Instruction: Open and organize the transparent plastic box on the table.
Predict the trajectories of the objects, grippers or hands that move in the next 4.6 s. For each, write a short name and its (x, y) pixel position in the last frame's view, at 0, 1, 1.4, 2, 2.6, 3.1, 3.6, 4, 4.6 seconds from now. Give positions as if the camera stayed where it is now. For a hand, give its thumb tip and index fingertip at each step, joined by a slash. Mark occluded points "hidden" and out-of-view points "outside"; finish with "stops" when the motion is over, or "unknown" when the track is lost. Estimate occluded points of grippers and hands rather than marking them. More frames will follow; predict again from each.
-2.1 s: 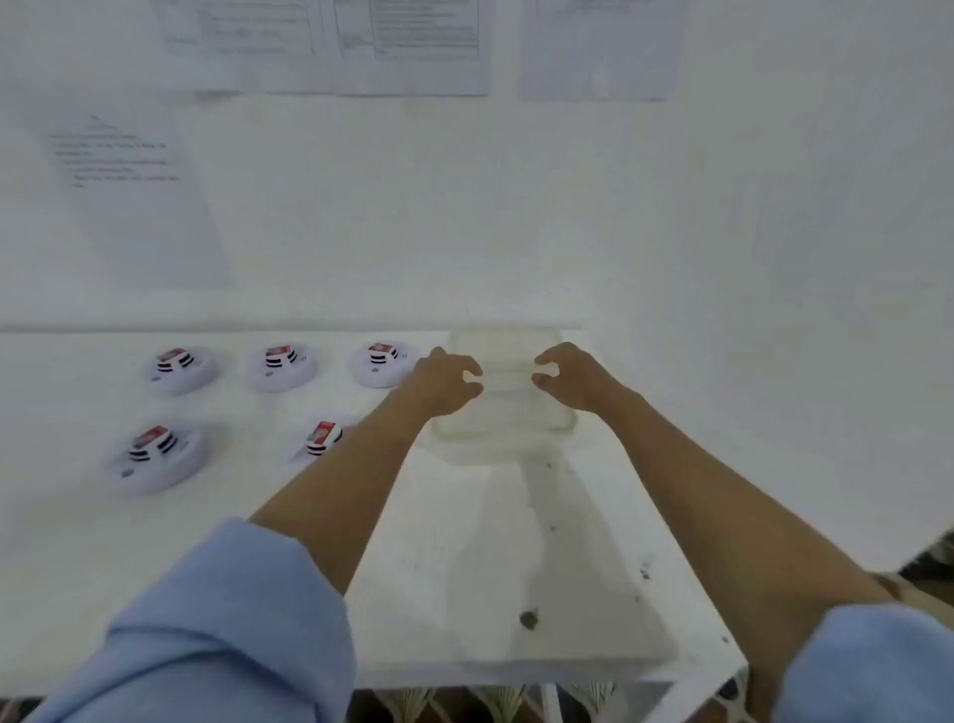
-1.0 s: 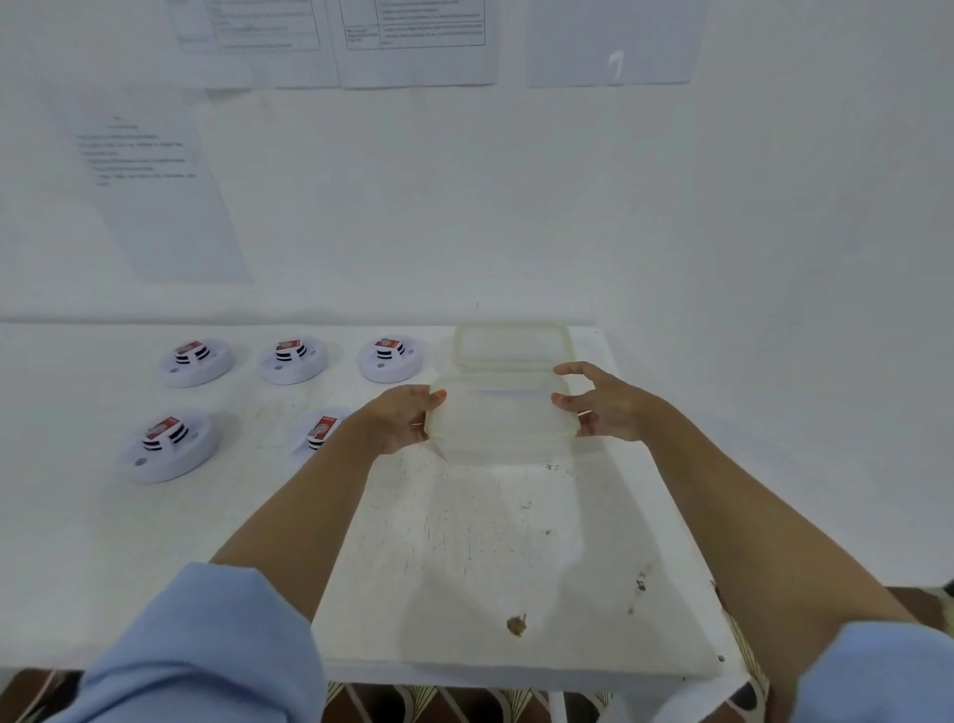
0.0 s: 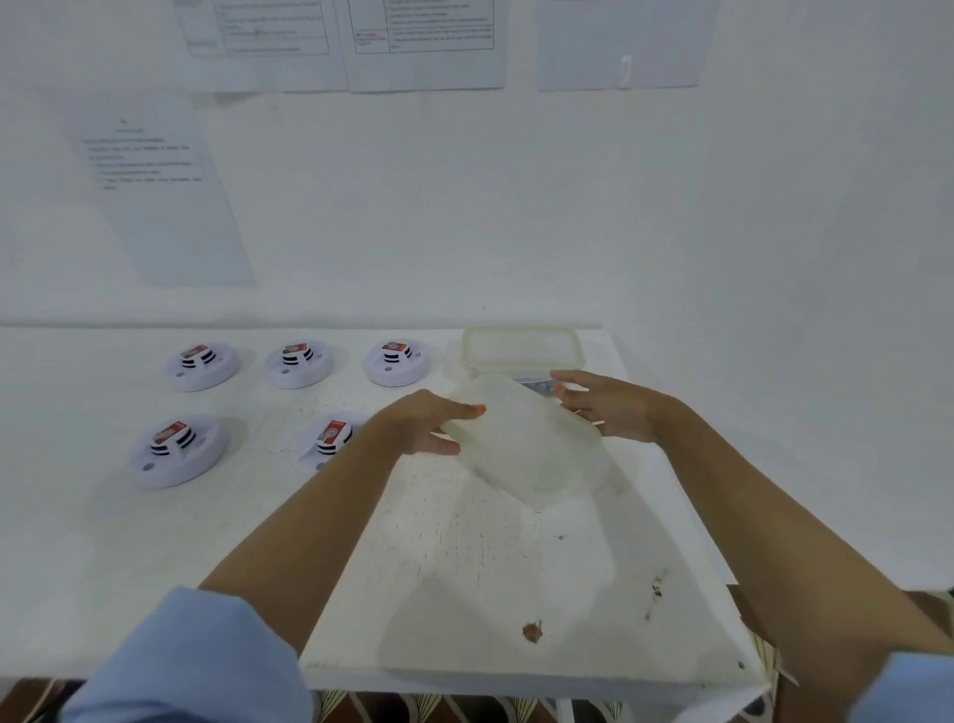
large clear lid with green seal: (522, 434) (517, 439) (513, 440) (522, 418) (526, 406) (519, 511) (514, 523) stops
large clear plastic box: (523, 450) (521, 457) (514, 455) (521, 431) stops
left hand: (480, 402)/(466, 409) (488, 432)/(469, 431) (473, 406)/(472, 372) (456, 407)/(455, 388) (430, 410)/(442, 399) (415, 537)/(429, 528) (397, 537)/(428, 534) (417, 414)/(431, 398) (463, 341)/(458, 340)
right hand: (552, 392)/(549, 380) (539, 409)/(536, 384) (570, 463)/(557, 397) (573, 388)/(585, 392) (613, 422)/(609, 403) (620, 537)/(610, 532) (655, 548)/(599, 537) (612, 420)/(598, 398) (569, 346)/(562, 329)

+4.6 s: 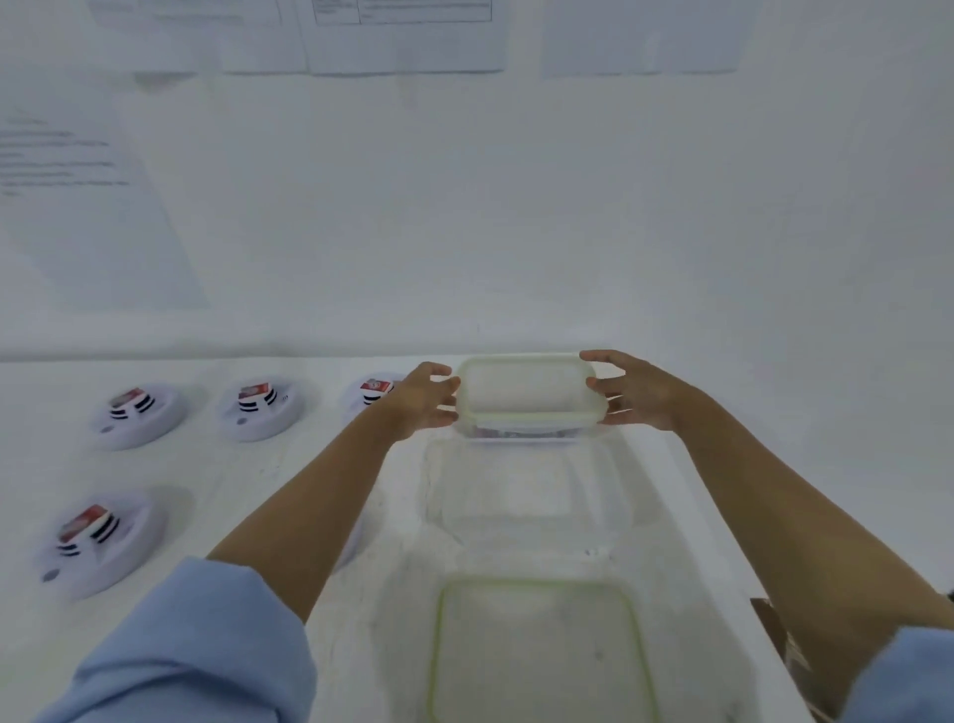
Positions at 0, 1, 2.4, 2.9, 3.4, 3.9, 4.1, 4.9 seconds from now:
small clear lid with green seal: (529, 391) (527, 385) (521, 376) (516, 372) (515, 371) (512, 362) (513, 328) (559, 498)
small clear box of batteries: (528, 422) (524, 416) (525, 404) (514, 399) stops
left hand: (460, 381)/(452, 376) (471, 358)/(430, 362) (492, 377)/(453, 366) (473, 374)/(438, 339) (463, 375)/(441, 354) (440, 366)/(440, 351) (439, 333)/(443, 313) (446, 479)/(453, 484)
right hand: (586, 384)/(577, 362) (573, 393)/(563, 338) (544, 353)/(541, 337) (566, 364)/(571, 330) (557, 354)/(570, 356) (566, 357)/(573, 348) (582, 324)/(584, 312) (682, 485)/(663, 486)

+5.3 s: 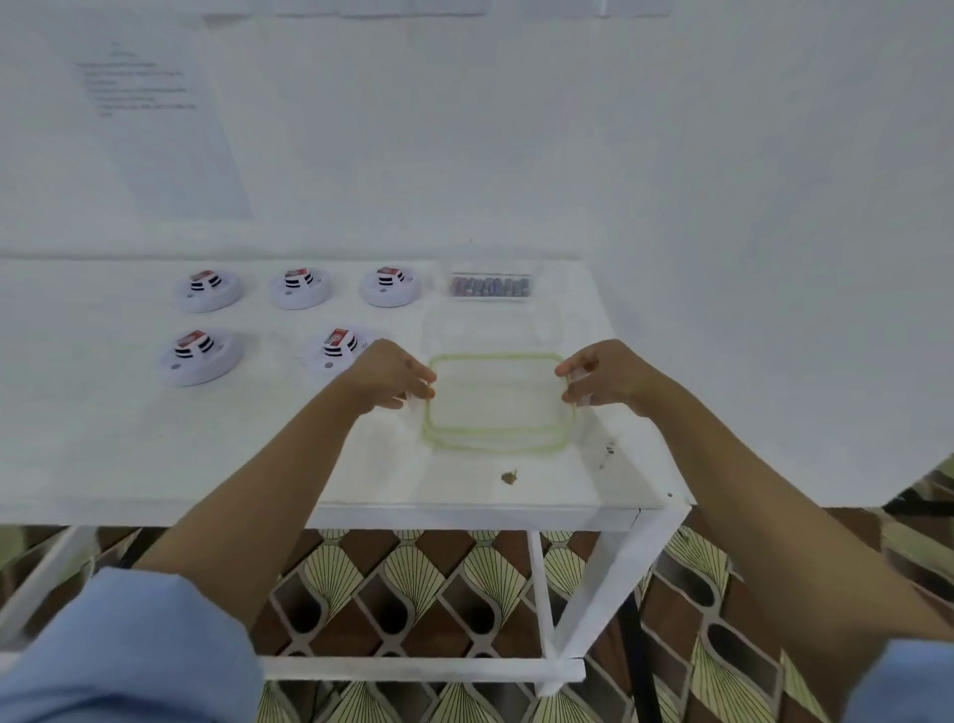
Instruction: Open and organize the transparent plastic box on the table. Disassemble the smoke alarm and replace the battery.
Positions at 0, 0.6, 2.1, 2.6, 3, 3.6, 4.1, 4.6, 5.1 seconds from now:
round white smoke alarm: (341, 352) (341, 352) (341, 352) (341, 352) (344, 351) (376, 288) (470, 235) (476, 256) (473, 256)
white mounting plate: hidden hidden hidden hidden hidden hidden (480, 230) (477, 253) (474, 253)
left hand: (430, 397)/(432, 383) (432, 419)/(434, 394) (423, 344)/(410, 331) (340, 344)/(334, 306) (328, 385)/(339, 330) (370, 326)/(380, 257) (484, 279)/(467, 221) (486, 302)/(462, 232) (480, 298)/(464, 228)
right hand: (566, 404)/(558, 381) (566, 412)/(550, 395) (541, 318)/(536, 306) (367, 339)/(374, 303) (348, 382)/(361, 330) (377, 318)/(381, 256) (488, 231)/(479, 223) (482, 262)/(490, 239) (477, 262)/(488, 241)

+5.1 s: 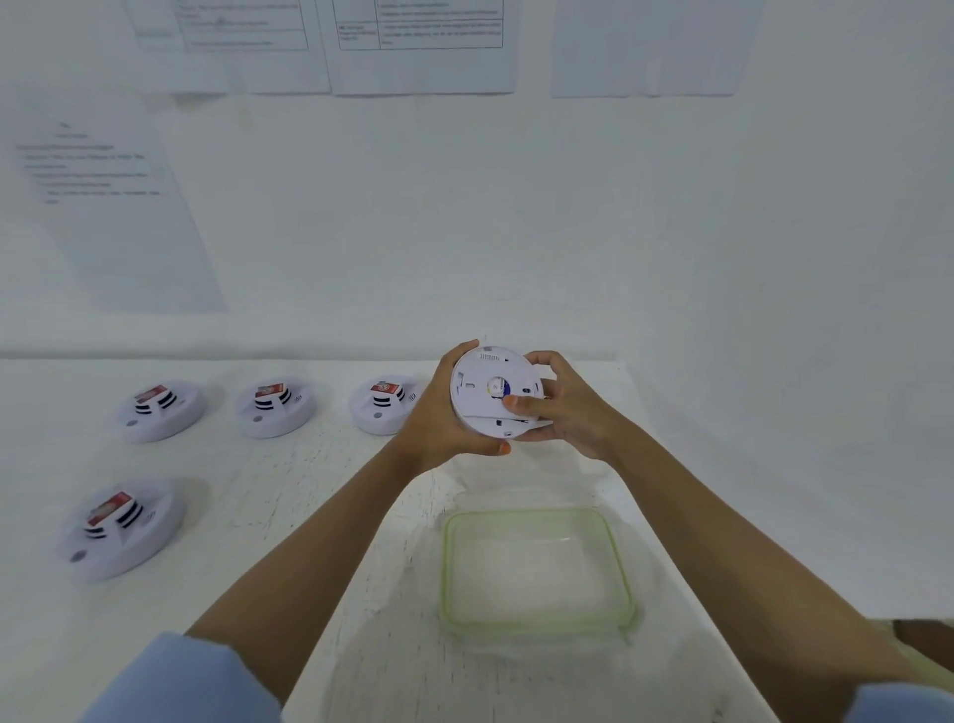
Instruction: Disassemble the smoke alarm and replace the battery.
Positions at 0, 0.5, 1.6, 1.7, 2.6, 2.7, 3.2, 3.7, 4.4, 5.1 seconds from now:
round white smoke alarm: (496, 392) (493, 396) (479, 389) (480, 389) (413, 447) (416, 463) (418, 448) (432, 400) (425, 380) (433, 382)
white mounting plate: (498, 388) (494, 393) (483, 388) (483, 388) (504, 538) (511, 557) (520, 568) stops
blue and yellow battery: hidden hidden hidden hidden (445, 445) (448, 460) (456, 443) (463, 401) (468, 386) (472, 457)
blue and yellow battery: hidden hidden hidden hidden (430, 444) (433, 460) (439, 443) (448, 399) (452, 383) (459, 386)
left hand: (507, 452)/(483, 353) (499, 454)/(485, 359) (487, 444)/(477, 356) (486, 444)/(477, 356) (433, 514)/(409, 399) (439, 533)/(413, 413) (440, 522)/(422, 401) (442, 458)/(434, 366) (443, 436)/(423, 352) (446, 435)/(428, 350)
right hand: (503, 402)/(515, 367) (492, 418)/(499, 344) (492, 426)/(480, 363) (491, 425)/(476, 363) (528, 581)/(508, 522) (536, 602)/(523, 543) (444, 475)/(433, 409) (450, 419)/(452, 375) (463, 415)/(469, 371) (450, 370)/(455, 361)

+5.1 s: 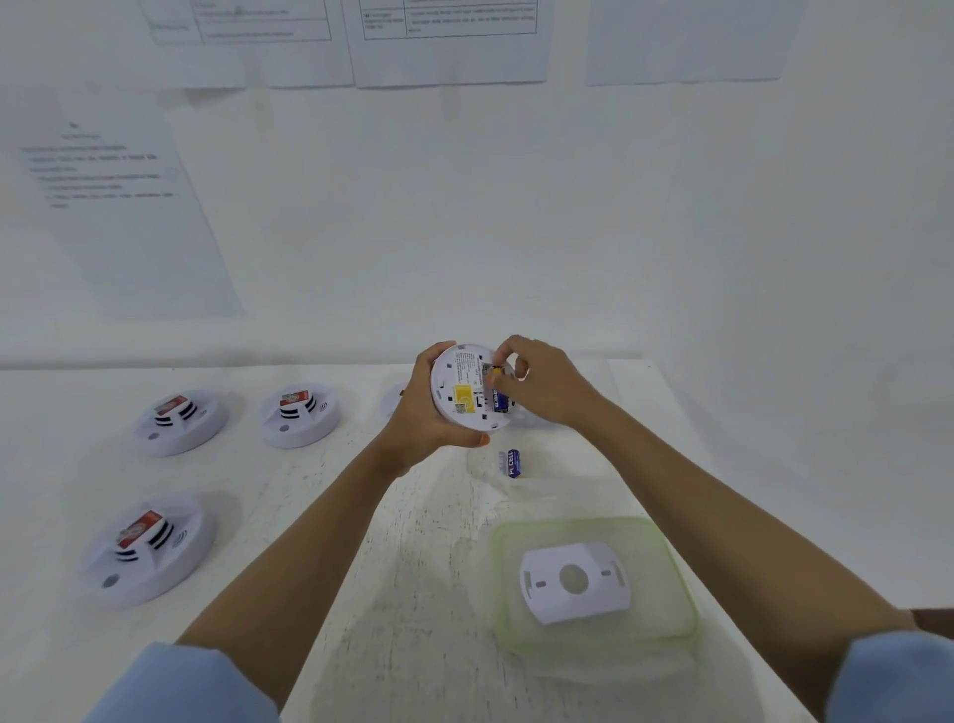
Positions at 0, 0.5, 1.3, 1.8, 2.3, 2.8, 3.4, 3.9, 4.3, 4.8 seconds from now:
round white smoke alarm: (474, 388) (476, 382) (462, 364) (466, 362) (471, 361) (478, 370) (476, 359) (462, 361) (470, 360) (474, 360)
blue and yellow battery: (499, 391) (503, 382) (525, 463) stops
red battery: hidden hidden hidden hidden (501, 352) (496, 369) (490, 356) (474, 358) (481, 357) (488, 358)
left hand: (488, 443)/(463, 353) (491, 435)/(464, 347) (476, 415)/(448, 336) (479, 407)/(452, 333) (485, 413)/(458, 336) (492, 425)/(467, 342) (490, 411)/(467, 332) (475, 407)/(449, 335) (481, 409)/(455, 334) (486, 417)/(462, 333)
right hand: (488, 374)/(493, 364) (489, 372)/(512, 360) (524, 380)/(522, 371) (500, 408)/(502, 397) (496, 345)/(502, 333) (496, 385)/(490, 366) (483, 364)/(486, 343) (506, 381)/(499, 383) (502, 400)/(501, 394) (493, 338)/(499, 327)

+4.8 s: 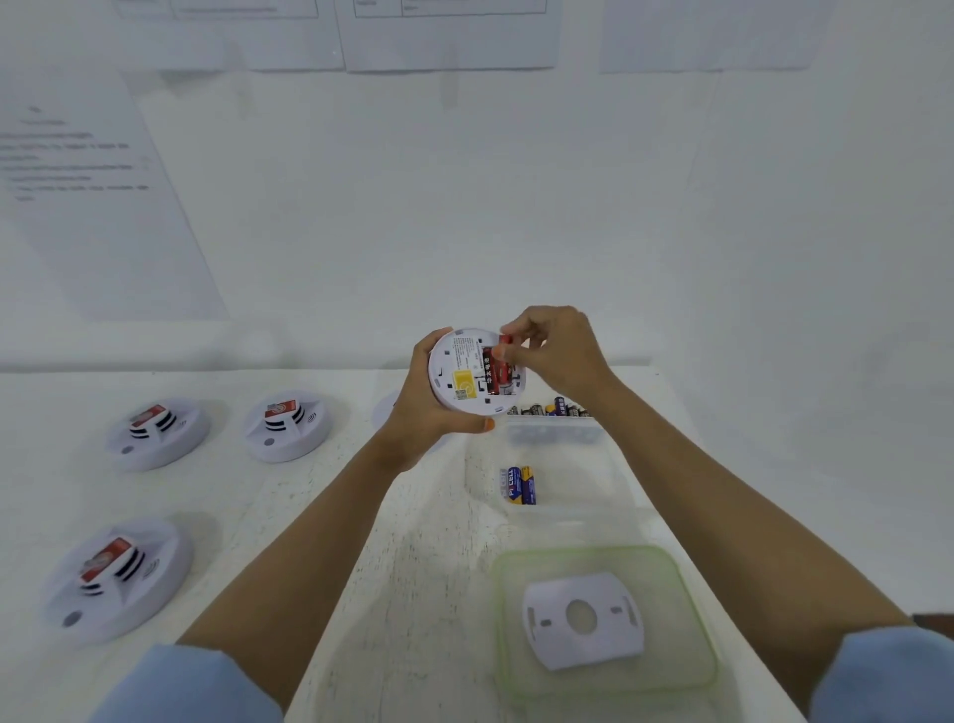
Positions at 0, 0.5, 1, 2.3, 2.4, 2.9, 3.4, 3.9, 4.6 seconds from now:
round white smoke alarm: (474, 371) (480, 392) (479, 437) (481, 446) (482, 442) (495, 427) (502, 422) (502, 423) (393, 473)
white mounting plate: (583, 619) (583, 619) (583, 619) (493, 444) (493, 439) (499, 423) (508, 417) (514, 420) hidden
red battery: (489, 370) (498, 391) (498, 438) hidden hidden hidden hidden hidden hidden
red battery: (504, 361) (512, 390) (514, 441) hidden hidden hidden hidden hidden hidden
left hand: (487, 434)/(461, 341) (503, 463)/(469, 355) (502, 525)/(465, 393) (506, 531)/(471, 395) (504, 525)/(473, 392) (516, 504)/(489, 381) (523, 497)/(493, 380) (542, 490)/(508, 369) (380, 506)/(387, 442)
right hand: (495, 348)/(501, 336) (509, 371)/(505, 369) (520, 439)/(511, 399) (498, 484)/(480, 412) (494, 479)/(476, 410) (503, 459)/(479, 386) (511, 445)/(489, 382) (493, 424)/(488, 376) (415, 474)/(419, 423)

